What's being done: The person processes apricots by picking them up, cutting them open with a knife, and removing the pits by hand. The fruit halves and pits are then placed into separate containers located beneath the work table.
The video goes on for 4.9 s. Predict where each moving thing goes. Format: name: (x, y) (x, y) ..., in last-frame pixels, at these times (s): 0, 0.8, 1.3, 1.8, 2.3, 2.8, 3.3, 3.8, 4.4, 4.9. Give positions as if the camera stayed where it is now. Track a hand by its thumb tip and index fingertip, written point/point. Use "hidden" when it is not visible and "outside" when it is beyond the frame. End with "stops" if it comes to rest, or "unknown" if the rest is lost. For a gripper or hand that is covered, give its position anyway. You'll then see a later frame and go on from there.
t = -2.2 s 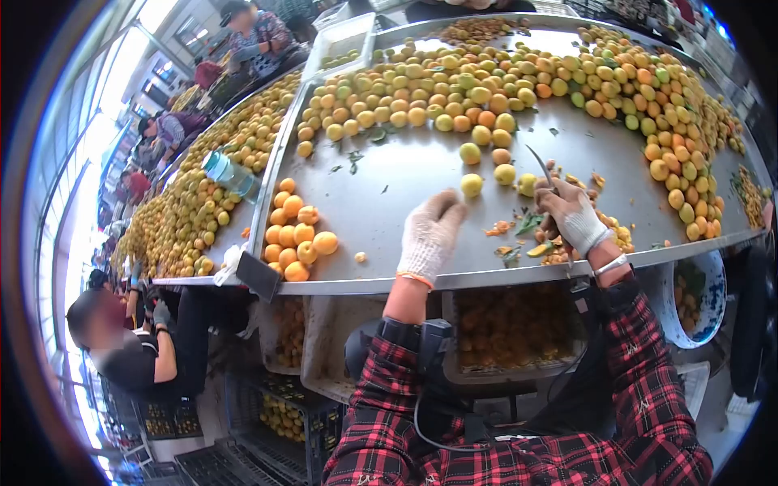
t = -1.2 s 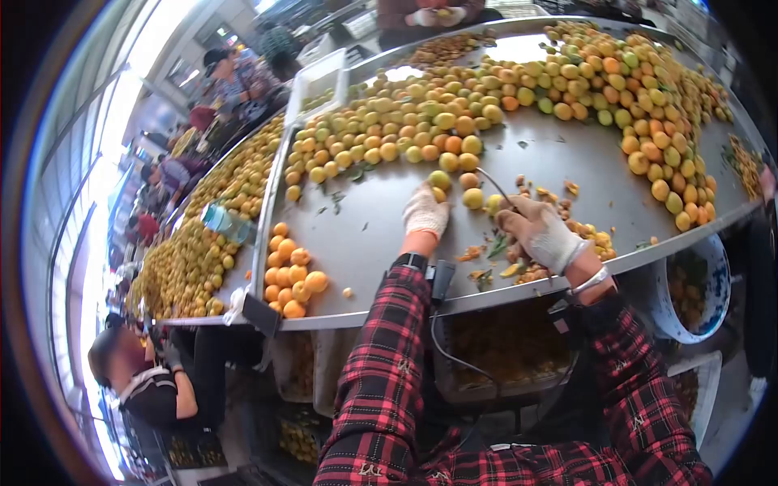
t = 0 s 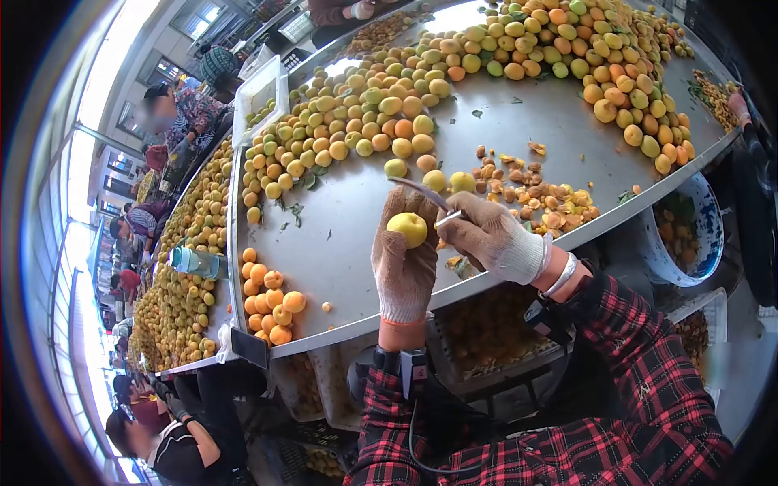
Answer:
curved knife: (442, 207) (425, 212) (416, 212) (418, 216) (424, 225) (428, 218) (434, 228) (438, 227) (417, 232) (450, 200)
left hand: (385, 233)/(404, 189) (402, 218)/(415, 199) (424, 235)/(410, 211) (423, 232)/(413, 208) (422, 232)/(406, 206) (422, 228)/(403, 204) (414, 232)/(406, 201) (430, 228)/(417, 198) (432, 237)/(418, 197) (434, 238)/(396, 194)
right hand: (444, 224)/(441, 222) (434, 246)/(434, 241) (435, 253)/(435, 246) (432, 256)/(434, 246) (431, 256)/(436, 247) (436, 245)/(438, 236) (432, 250)/(436, 236) (438, 246)/(437, 230) (420, 269)/(422, 264) (438, 221)/(439, 224)

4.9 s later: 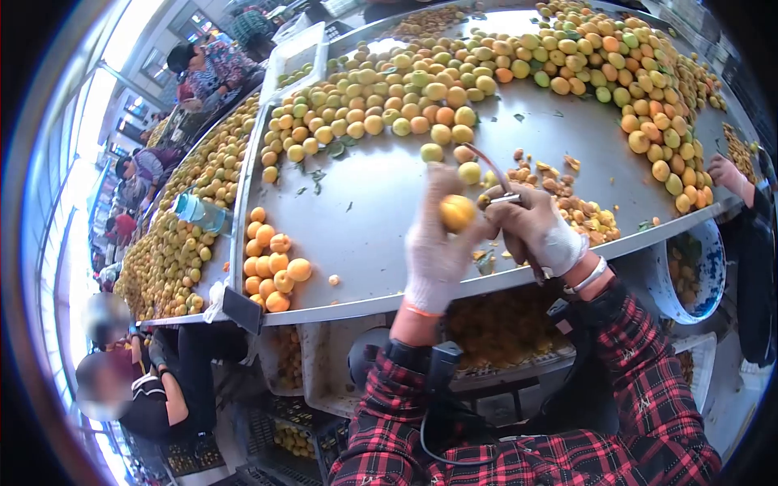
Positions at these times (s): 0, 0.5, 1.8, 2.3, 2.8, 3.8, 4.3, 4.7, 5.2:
curved knife: (504, 190) (489, 190) (493, 200) (482, 214) (489, 226) (499, 211) (489, 228) (511, 212) (563, 178)
yellow apricot: (457, 213) (480, 222) (478, 216) (469, 218) (479, 220) (488, 218) (490, 229) (444, 211) (425, 210)
left hand: (478, 225)/(450, 173) (510, 230)/(473, 179) (458, 201)/(470, 185) (446, 200)/(474, 196) (455, 204)/(488, 207) (463, 203)/(485, 194) (462, 204)/(485, 197) (399, 194)/(440, 181) (376, 201)/(435, 165)
right hand: (491, 206)/(487, 211) (485, 199)/(473, 220) (471, 208)/(475, 212) (464, 221)/(480, 222) (479, 233)/(499, 231) (490, 218)/(504, 227) (480, 239)/(503, 233) (489, 216)/(494, 221) (545, 188)/(517, 190)

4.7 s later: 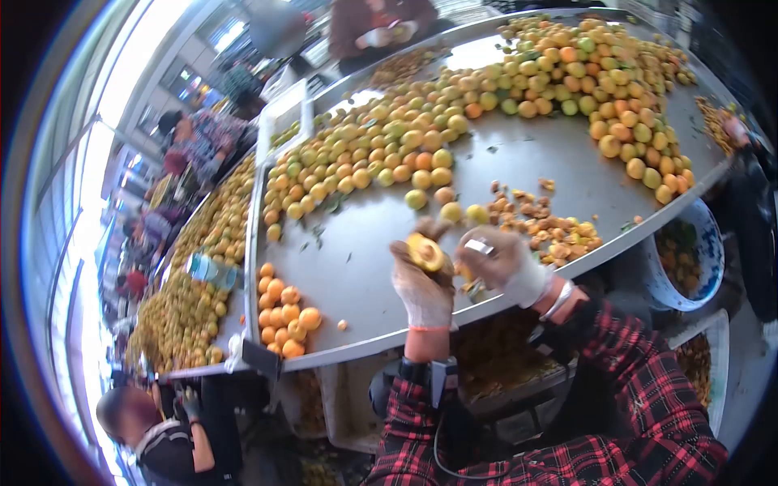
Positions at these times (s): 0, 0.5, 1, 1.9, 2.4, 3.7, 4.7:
curved knife: (478, 247) (517, 208) (547, 168) (544, 166) (522, 197) (481, 223) (528, 186)
yellow apricot: (425, 253) (401, 257) (477, 256) (502, 272) (507, 291) (456, 249) hidden
left hand: (383, 244)/(419, 227) (358, 255)/(406, 217) (456, 236)/(481, 228) (505, 261)/(492, 244) (519, 288)/(514, 265) (455, 252)/(443, 221) (491, 253)/(490, 232)
right hand: (457, 254)/(464, 256) (499, 222)/(479, 226) (528, 165)/(504, 182) (516, 165)/(505, 181) (490, 220)/(486, 229) (458, 242)/(459, 239) (520, 203)/(527, 201)

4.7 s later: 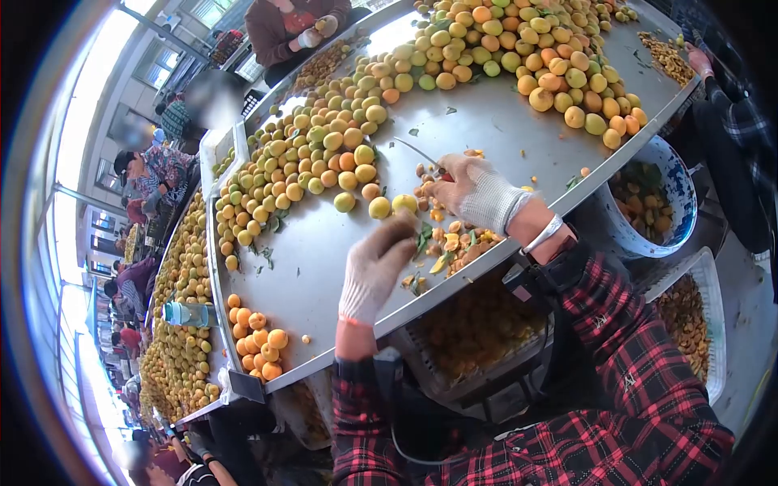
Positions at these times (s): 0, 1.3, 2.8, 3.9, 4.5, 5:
curved knife: (438, 168) (396, 214) (381, 251) stops
yellow apricot: (405, 205) (359, 231) (367, 252) (372, 249) stops
left hand: (410, 248)/(408, 225) (351, 241)/(367, 221) (373, 248)/(356, 221) (381, 254)/(358, 224) (365, 248)/(358, 226) (369, 249)/(356, 225)
right hand: (430, 189)/(442, 184) (400, 224)/(394, 231) (385, 273)/(393, 260) (386, 272)/(392, 258) (390, 268)/(394, 254) (387, 266)/(390, 254)

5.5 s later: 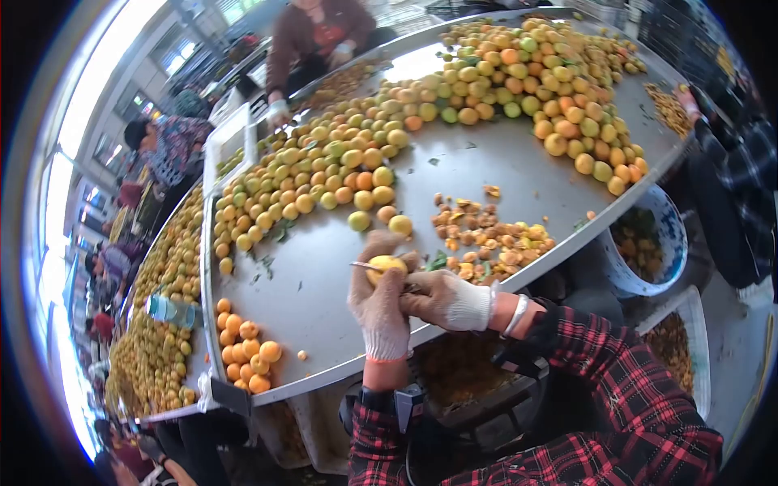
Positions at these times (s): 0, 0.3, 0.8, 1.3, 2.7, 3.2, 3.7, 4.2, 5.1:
curved knife: (389, 272) (428, 242) (416, 243) (417, 251) (466, 184) (458, 227) (423, 266) (405, 286) (435, 261)
yellow apricot: (385, 270) (369, 268) (415, 276) (411, 272) (457, 294) (468, 310) (418, 278) (410, 277) (410, 253)
left hand: (393, 263)/(386, 240) (381, 262)/(356, 235) (449, 279)/(403, 238) (393, 264)/(391, 244) (433, 270)/(450, 264) (490, 313)/(472, 279) (395, 262)/(413, 246) (388, 263)/(405, 248) (398, 261)/(412, 241)
right hand: (398, 303)/(403, 300) (421, 261)/(422, 271) (421, 275)/(413, 275) (395, 267)/(395, 267) (437, 197)/(429, 215) (434, 261)/(432, 274) (416, 279)/(409, 262) (412, 286)/(408, 274) (437, 270)/(433, 263)

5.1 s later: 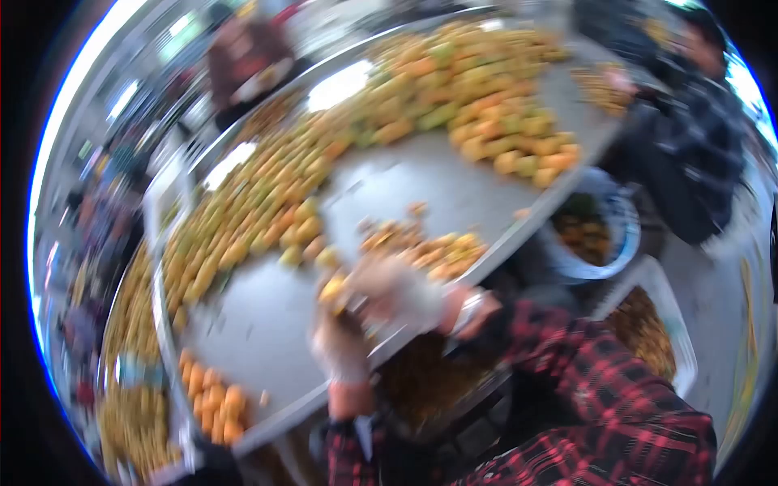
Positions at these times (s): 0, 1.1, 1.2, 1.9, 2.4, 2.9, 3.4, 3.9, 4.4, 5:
curved knife: (355, 298) (358, 267) (362, 259) (360, 237) (352, 242) (336, 309) (326, 316) (323, 307) (334, 310) (337, 315)
yellow apricot: (333, 292) (359, 312) (371, 323) hidden hidden hidden hidden hidden hidden hidden
yellow-green apricot: (292, 256) (292, 256) (292, 256) (292, 256) (302, 271) (311, 322) (323, 328) (312, 313) (319, 314) (308, 317)
left hand: (321, 302)/(334, 279) (349, 313)/(347, 291) (364, 325)/(362, 298) (292, 275)/(269, 260) (304, 277)/(299, 261) (298, 334)/(308, 288) (320, 332)/(320, 306) (315, 316)/(311, 294) (322, 318)/(318, 294) (326, 322)/(303, 295)
right hand: (358, 306)/(353, 299) (365, 276)/(367, 265) (371, 269)/(373, 260) (360, 252)/(359, 255) (359, 256)/(357, 265) (345, 322)/(351, 325) (341, 338)/(348, 335) (336, 330)/(341, 322) (343, 333)/(344, 322) (341, 336)/(347, 324)

